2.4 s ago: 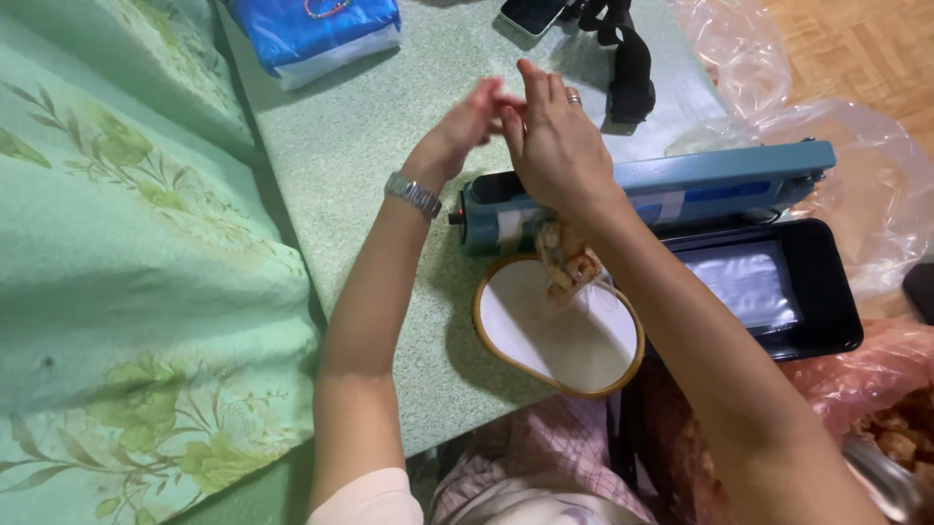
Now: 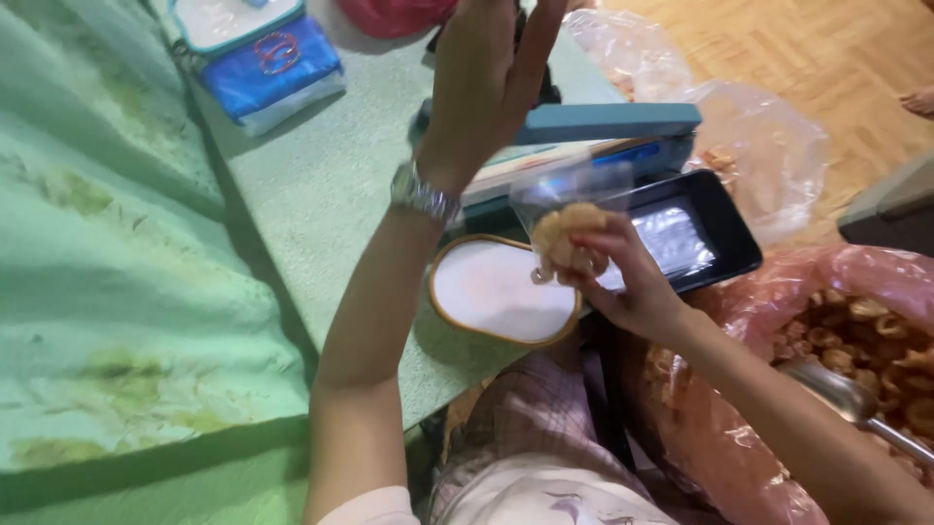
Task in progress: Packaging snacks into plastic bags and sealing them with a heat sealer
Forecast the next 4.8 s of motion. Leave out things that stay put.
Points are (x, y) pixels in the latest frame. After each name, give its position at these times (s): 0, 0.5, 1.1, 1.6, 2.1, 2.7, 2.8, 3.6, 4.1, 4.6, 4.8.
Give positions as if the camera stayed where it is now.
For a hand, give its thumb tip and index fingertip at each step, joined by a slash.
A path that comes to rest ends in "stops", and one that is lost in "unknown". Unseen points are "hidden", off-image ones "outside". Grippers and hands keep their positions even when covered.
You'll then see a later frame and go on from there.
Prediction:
small clear snack bag: (572, 230) outside hidden hidden hidden hidden hidden hidden hidden hidden hidden
small clear snack bag: hidden hidden hidden hidden (627, 254) (632, 235) (633, 236) (660, 224) (700, 253) (772, 318) (841, 401)
metal scoop: (829, 391) (829, 391) (829, 391) (804, 382) (760, 377) (755, 382) (744, 382) (754, 389) (826, 389) (902, 415) (906, 419)
right hand: (580, 273)/(579, 237) (893, 207)/outside (876, 409)/(877, 373) (838, 435)/(855, 418) (815, 413)/(822, 400) (794, 410)/(799, 394) (775, 414)/(779, 400) (800, 434)/(793, 407) (847, 435)/(846, 413) (920, 466)/(911, 430) outside/(929, 446)

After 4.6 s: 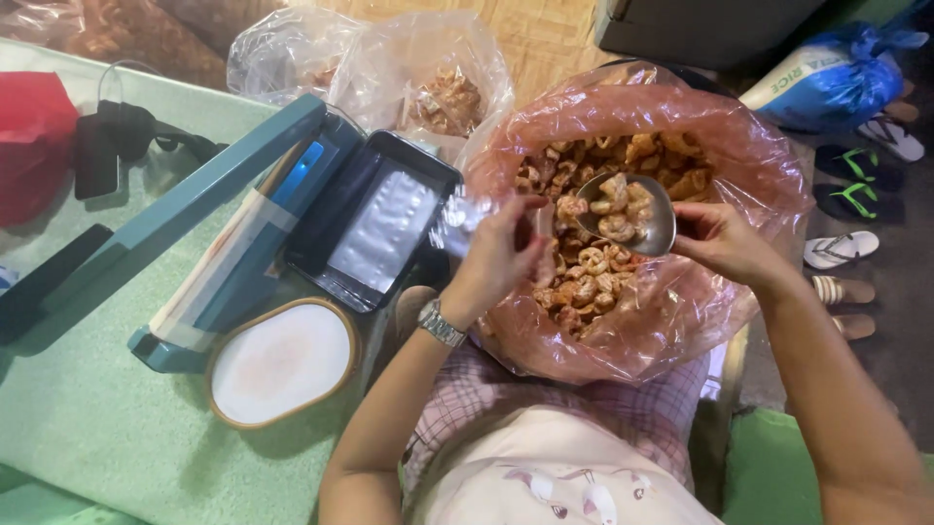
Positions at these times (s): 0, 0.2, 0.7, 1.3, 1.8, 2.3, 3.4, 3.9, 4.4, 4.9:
small clear snack bag: (474, 226) (555, 253) (575, 216) (556, 202) (570, 207) (594, 215) (571, 198) (581, 207) (568, 187) (555, 182)
metal scoop: (628, 213) (630, 214) (626, 213) (662, 213) (662, 223) (664, 211) (612, 205) stops
left hand: (542, 236)/(546, 206) (571, 234)/(575, 200) (586, 220)/(610, 184) (572, 209)/(578, 197) (594, 205)/(606, 202) (584, 205)/(600, 201) (575, 170)/(552, 129) (571, 285)/(592, 222) (586, 270)/(567, 188) (548, 258)/(555, 188)
right hand: (657, 243)/(641, 217) (668, 240)/(657, 221) (675, 239)/(664, 210) (717, 253)/(707, 224) (727, 253)/(731, 233) (741, 231)/(734, 227) (596, 216)/(604, 206) (593, 143)/(609, 138) (637, 245)/(632, 239) (645, 236)/(650, 231)

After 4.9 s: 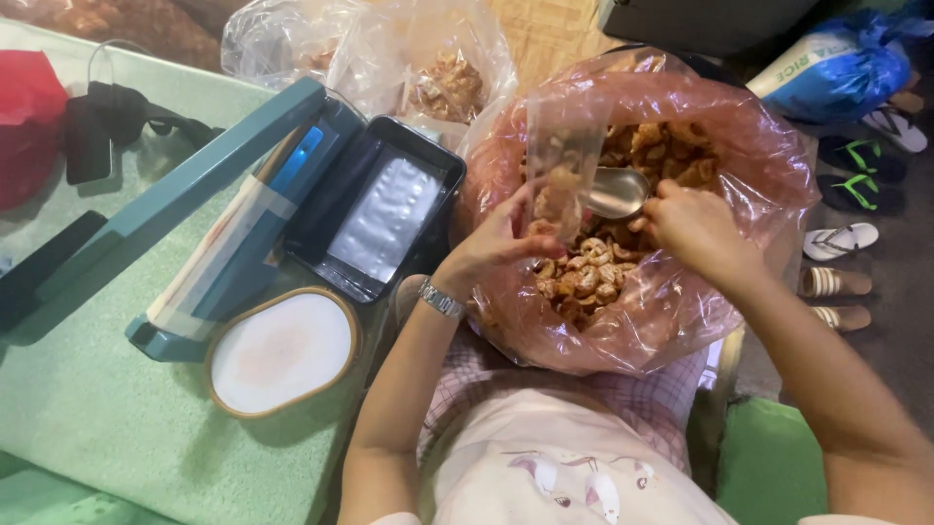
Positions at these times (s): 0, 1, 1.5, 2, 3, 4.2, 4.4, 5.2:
small clear snack bag: (560, 175) (568, 186) (580, 179) (588, 200) (263, 312) (210, 317) (202, 337) (175, 359)
long pork rind piece: hidden (663, 171) (640, 171) hidden hidden hidden hidden hidden
left hand: (552, 252)/(559, 181) (550, 220)/(515, 142) (555, 198)/(531, 134) (556, 199)/(585, 164) (291, 363)/(239, 280) (220, 373)/(208, 291) (218, 355)/(187, 308) (191, 325)/(181, 313)
right hand: (647, 230)/(653, 225) (706, 169)/(700, 157) (679, 176)/(677, 163) (592, 225)/(599, 213) (332, 344)/(296, 251) (300, 269)/(271, 259) (281, 280)/(259, 276) (231, 291)/(228, 291)

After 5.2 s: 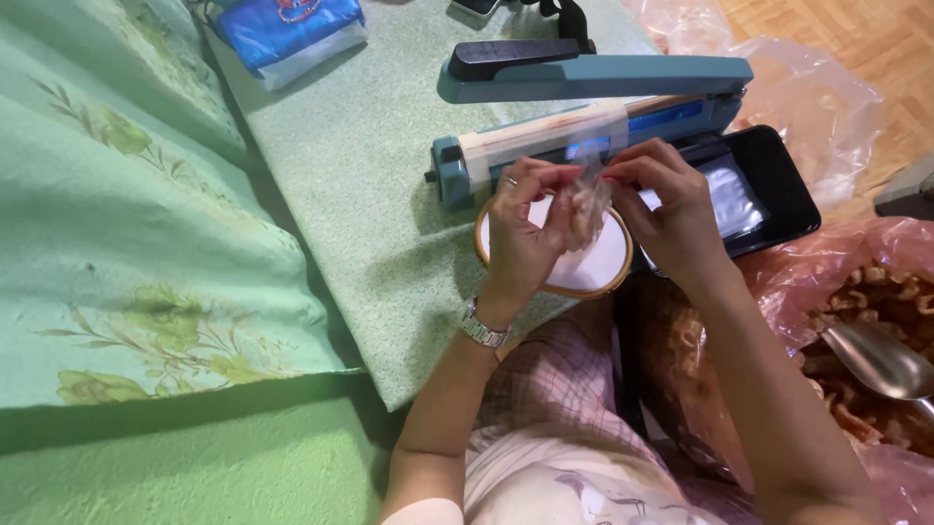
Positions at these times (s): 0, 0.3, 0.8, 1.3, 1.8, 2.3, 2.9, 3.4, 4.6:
teal heat sealer: (591, 120) (591, 120) (591, 120) (591, 120) (591, 120) (575, 108) (587, 113) (593, 114) (604, 118)
small clear snack bag: (587, 204) (594, 214) (559, 207) (542, 181) (541, 166) (542, 182) (544, 184) (544, 184) (563, 169)
left hand: (576, 184)/(578, 169) (577, 187)/(565, 193) (529, 153)/(504, 157) (504, 142)/(485, 141) (494, 134)/(509, 127) (479, 122)/(503, 98) (453, 20)/(452, 6) (505, 42)/(453, 11) (540, 33)/(502, 56)
right hand: (602, 182)/(603, 179) (620, 189)/(624, 192) (596, 148)/(609, 156) (569, 128)/(572, 131) (568, 134)/(566, 133) (455, 1)/outside (467, 93)/(464, 39) (540, 78)/(534, 74) (551, 191)/(550, 146)

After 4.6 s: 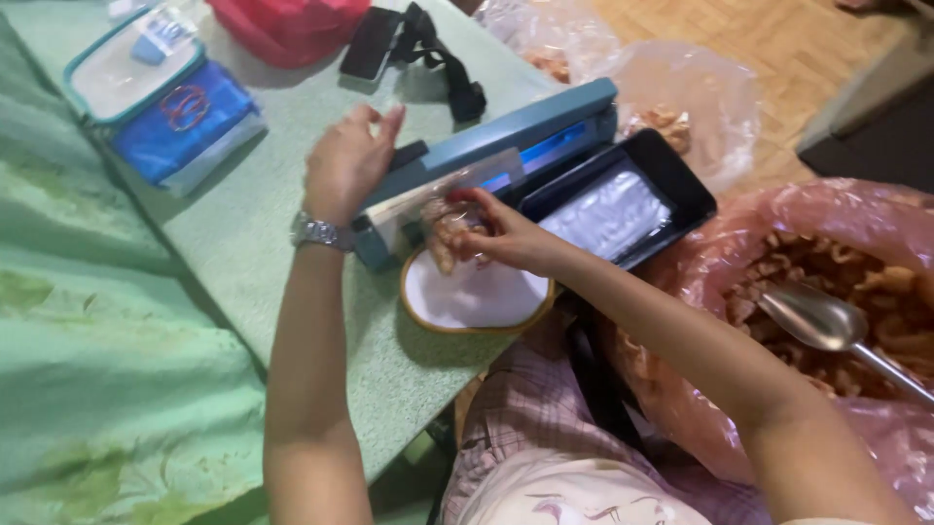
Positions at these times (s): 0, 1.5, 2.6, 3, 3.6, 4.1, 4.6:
teal heat sealer: (489, 163) (457, 160) stops
small clear snack bag: hidden (609, 219) (598, 221) (592, 219) (607, 251) (646, 277) (687, 295)
metal scoop: (817, 316) (781, 323) (751, 332) (723, 330) (739, 335) (765, 323) (784, 325)
left hand: (401, 106)/(380, 129) (594, 226)/(600, 225) (582, 197)/(580, 186) (561, 220)/(575, 185) (613, 256)/(607, 251) (653, 292)/(653, 282) (683, 294)/(692, 282)
right hand: (455, 243)/(447, 200) (841, 368)/(849, 356) (800, 354)/(803, 337) (773, 342)/(764, 342) (797, 362)/(790, 343) (833, 367)/(821, 345) (850, 377)/(843, 354)

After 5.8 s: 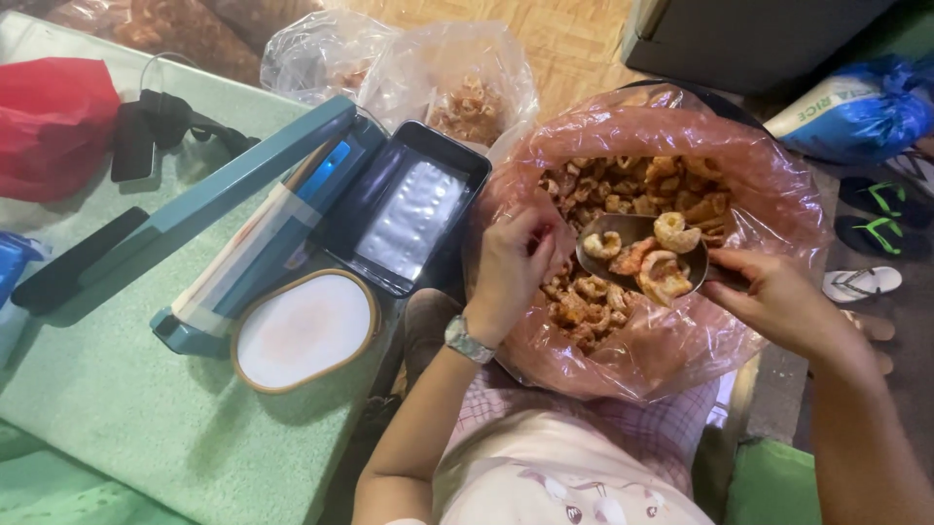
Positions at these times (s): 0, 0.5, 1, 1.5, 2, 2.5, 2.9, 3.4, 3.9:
small clear snack bag: (543, 241) (603, 246) (594, 241) (604, 242) (584, 230) (589, 225) (589, 227) (600, 243) (600, 188)
metal scoop: (645, 254) (682, 247) (669, 248) (660, 234) (712, 203) (626, 255) stops
left hand: (550, 234)/(557, 227) (592, 234)/(620, 223) (617, 229)/(621, 223) (610, 229)/(627, 210) (572, 198)/(579, 192) (587, 202)/(592, 179) (596, 190)/(578, 136) (567, 315)/(615, 252) (568, 250)/(565, 194)
right hand: (702, 291)/(688, 259) (738, 287)/(745, 273) (739, 263)/(739, 268) (732, 242)/(729, 261) (786, 239)/(797, 239) (669, 258)/(669, 239) (617, 240)/(624, 235) (592, 175)/(614, 198) (680, 167)/(667, 139)

